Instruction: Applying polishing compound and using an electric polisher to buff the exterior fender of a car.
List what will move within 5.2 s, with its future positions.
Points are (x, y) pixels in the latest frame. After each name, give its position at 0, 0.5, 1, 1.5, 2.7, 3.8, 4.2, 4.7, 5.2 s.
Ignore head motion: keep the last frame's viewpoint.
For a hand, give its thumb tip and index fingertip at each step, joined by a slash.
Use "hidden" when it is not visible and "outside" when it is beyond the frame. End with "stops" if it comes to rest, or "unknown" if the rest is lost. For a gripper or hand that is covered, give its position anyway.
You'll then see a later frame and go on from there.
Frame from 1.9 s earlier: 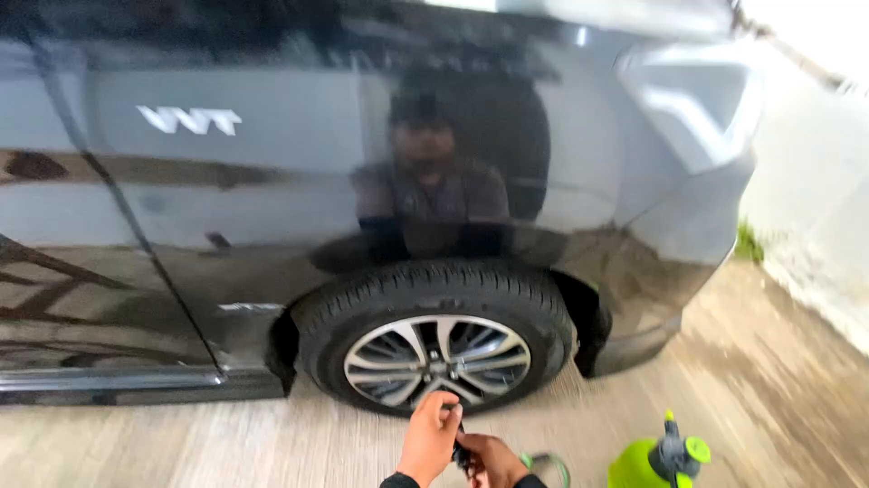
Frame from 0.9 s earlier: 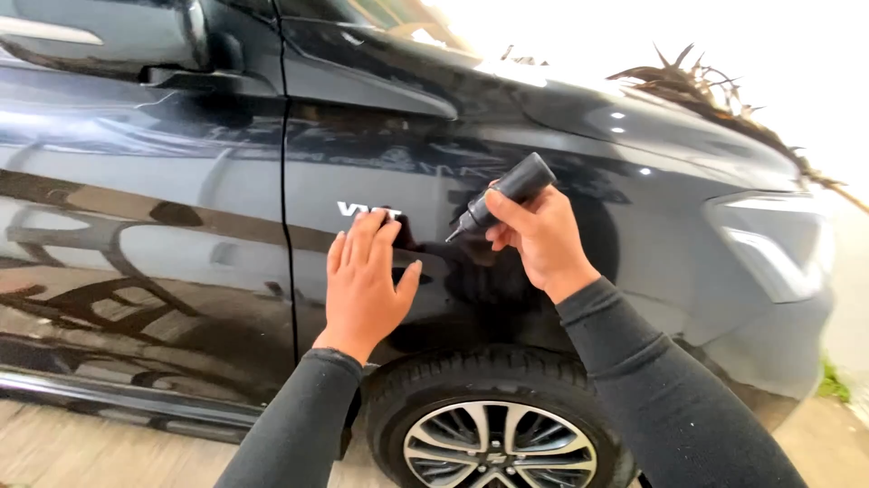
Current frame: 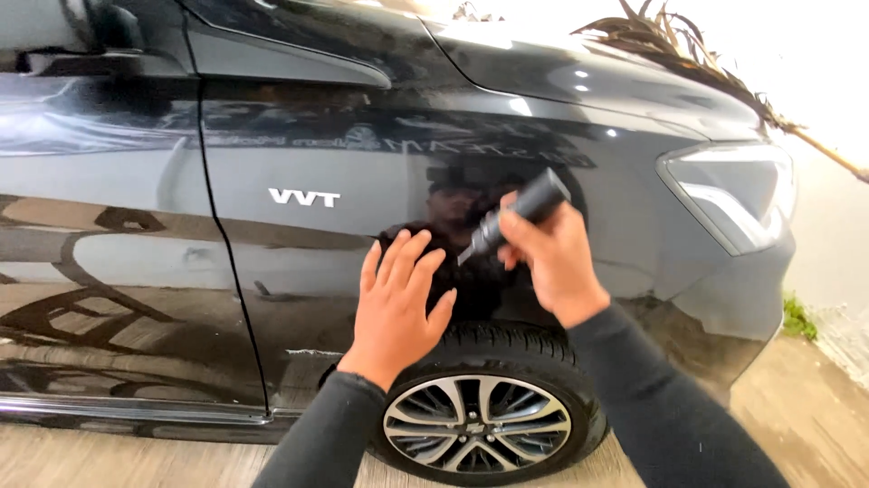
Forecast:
black squeeze bottle: (517, 216) (517, 445) (527, 454) (528, 456) (452, 141) (369, 63) (395, 112) (491, 133) (583, 134)
left hand: (452, 291)/(441, 252) (465, 478)/(458, 439) outside/(465, 471) outside/(468, 470) (367, 240)/(332, 200) (345, 213)/(312, 188) (311, 229)/(314, 197) (332, 232)/(324, 204) (482, 281)/(490, 249)
right hand: (501, 214)/(507, 205) (506, 438)/(505, 437) (518, 445)/(520, 447) (519, 449)/(522, 449) (432, 140)/(445, 133) (350, 62)/(370, 67) (376, 117)/(397, 114) (476, 136)/(486, 119) (579, 119)/(581, 121)

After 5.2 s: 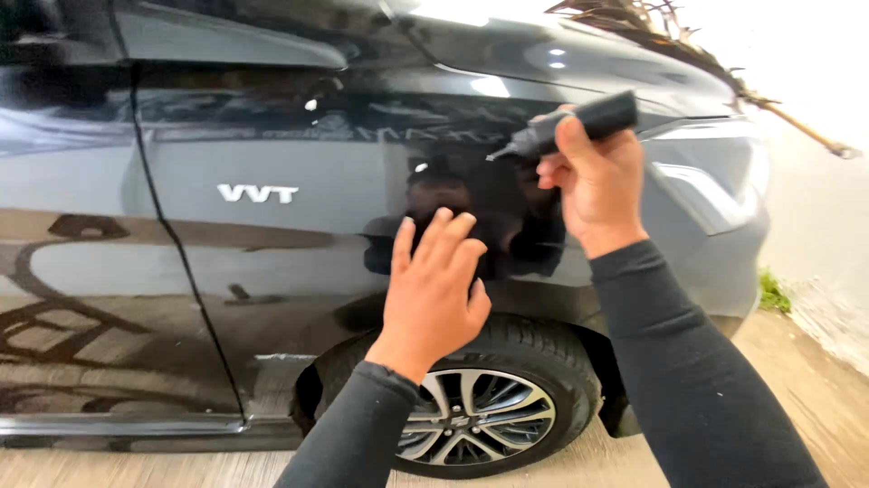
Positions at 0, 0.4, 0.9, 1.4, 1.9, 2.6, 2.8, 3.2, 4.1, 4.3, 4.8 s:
black squeeze bottle: (570, 127) (624, 159) (701, 171) (711, 195) (614, 389) outside (517, 481) (492, 481) outside stops
left hand: (472, 281)/(480, 248) (536, 301)/(544, 257) (577, 316)/(580, 272) (593, 333)/(593, 291) (543, 429)/(549, 402) outside outside outside (539, 395)/(556, 378) (569, 380)/(584, 362) (572, 384)/(585, 362)
right hand: (566, 113)/(567, 115) (612, 151)/(616, 146) (704, 162)/(700, 165) (707, 183)/(710, 192) (629, 370)/(608, 379) outside (509, 479)/outside outside/(508, 481) (568, 308)/(633, 258) (568, 271)/(626, 220) (582, 267)/(652, 238)

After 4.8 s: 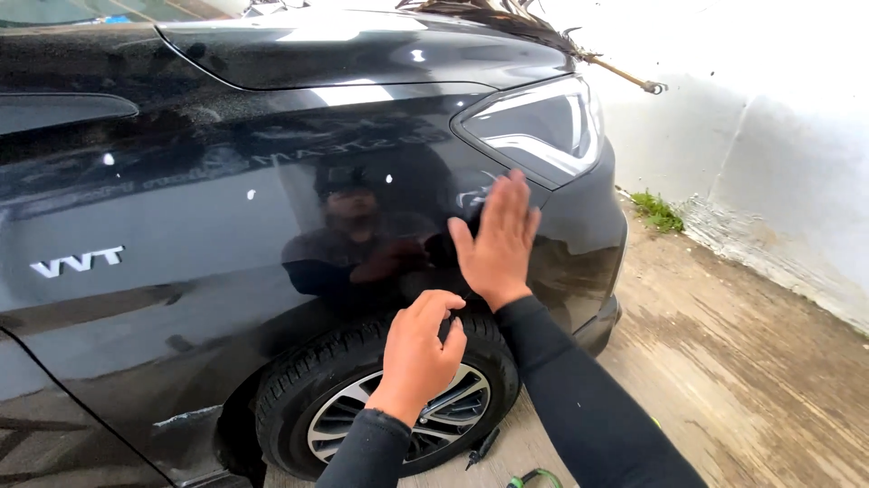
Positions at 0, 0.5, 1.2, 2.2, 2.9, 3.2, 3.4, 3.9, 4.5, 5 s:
left hand: (457, 328)/(462, 306) (458, 332)/(463, 310) (435, 314)/(439, 297) (365, 274)/(377, 261) (365, 290)/(374, 277) (339, 294)/(346, 282) (331, 305)/(335, 292) (312, 308)/(313, 295) (277, 316)/(275, 302) (284, 315)/(284, 303)
right hand: (456, 223)/(504, 181) (466, 240)/(525, 204) (403, 228)/(458, 165) (346, 185)/(383, 109) (366, 256)/(393, 186) (346, 242)/(344, 174) (334, 283)/(358, 211) (281, 193)/(322, 112) (229, 293)/(212, 211) (228, 235)/(238, 143)

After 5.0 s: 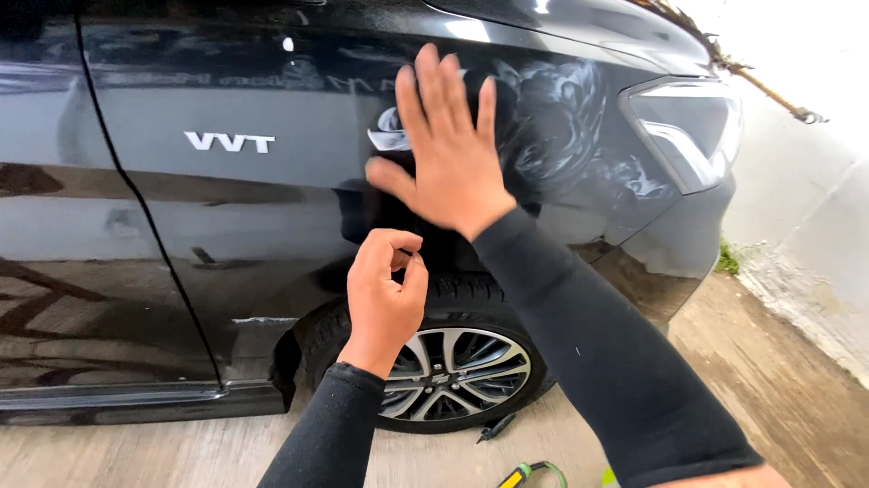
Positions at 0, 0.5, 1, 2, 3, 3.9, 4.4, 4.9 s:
left hand: (414, 260)/(420, 249) (417, 245)/(422, 232) (353, 235)/(352, 219) (325, 238)/(318, 219) (358, 226)/(347, 202) (429, 237)/(423, 213) (416, 276)/(417, 263) (342, 269)/(335, 251)
right hand: (370, 166)/(410, 73) (347, 196)/(351, 108) (305, 187)/(338, 79) (316, 229)/(290, 162) (295, 176)/(324, 79) (464, 114)/(516, 42) (404, 226)/(432, 173) (285, 257)/(280, 167)

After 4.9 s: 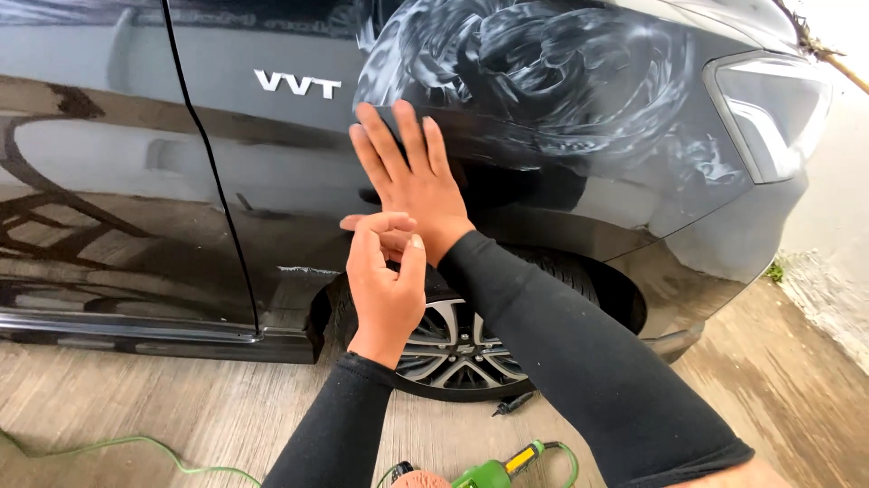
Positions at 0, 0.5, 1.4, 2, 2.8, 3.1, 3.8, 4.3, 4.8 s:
left hand: (411, 238)/(406, 219) (475, 269)/(472, 248) (620, 304)/(624, 283) (624, 313)/(629, 296) (614, 290)/(618, 267) (624, 278)/(630, 254) (530, 364)/(526, 348) (423, 435)/(417, 433) (407, 446)/(400, 449)
right hand: (348, 220)/(354, 128) (516, 198)/(573, 141) (601, 176)/(665, 118) (623, 238)/(718, 205) (586, 191)/(659, 126) (692, 94)/(768, 36) (551, 322)/(586, 267) outside outside

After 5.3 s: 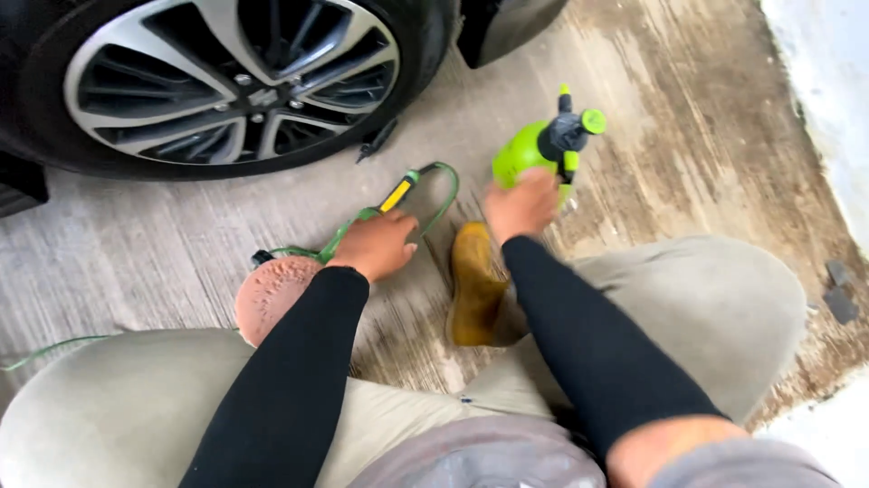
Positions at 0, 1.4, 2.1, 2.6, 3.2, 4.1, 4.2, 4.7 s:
lime green pump sprayer: (540, 150) (362, 258) (390, 236) (502, 159) (522, 186) (515, 204) stops
green electric polisher with orange pad: (339, 247) (339, 247) (339, 247) (339, 247) (339, 247) (302, 287) (303, 299) (189, 285)
left hand: (408, 247)/(410, 224) (218, 234)/(198, 213) (268, 224)/(248, 199) (394, 236)/(392, 208) (357, 217)/(349, 197) (228, 243)/(213, 234) (211, 246)/(196, 236) outside
right hand: (493, 182)/(544, 168) (319, 253)/(380, 255) (368, 239)/(422, 226) (509, 168)/(525, 168) (514, 179)/(551, 195) (313, 309)/(309, 300) (313, 320)/(310, 312) (312, 325)/(299, 286)

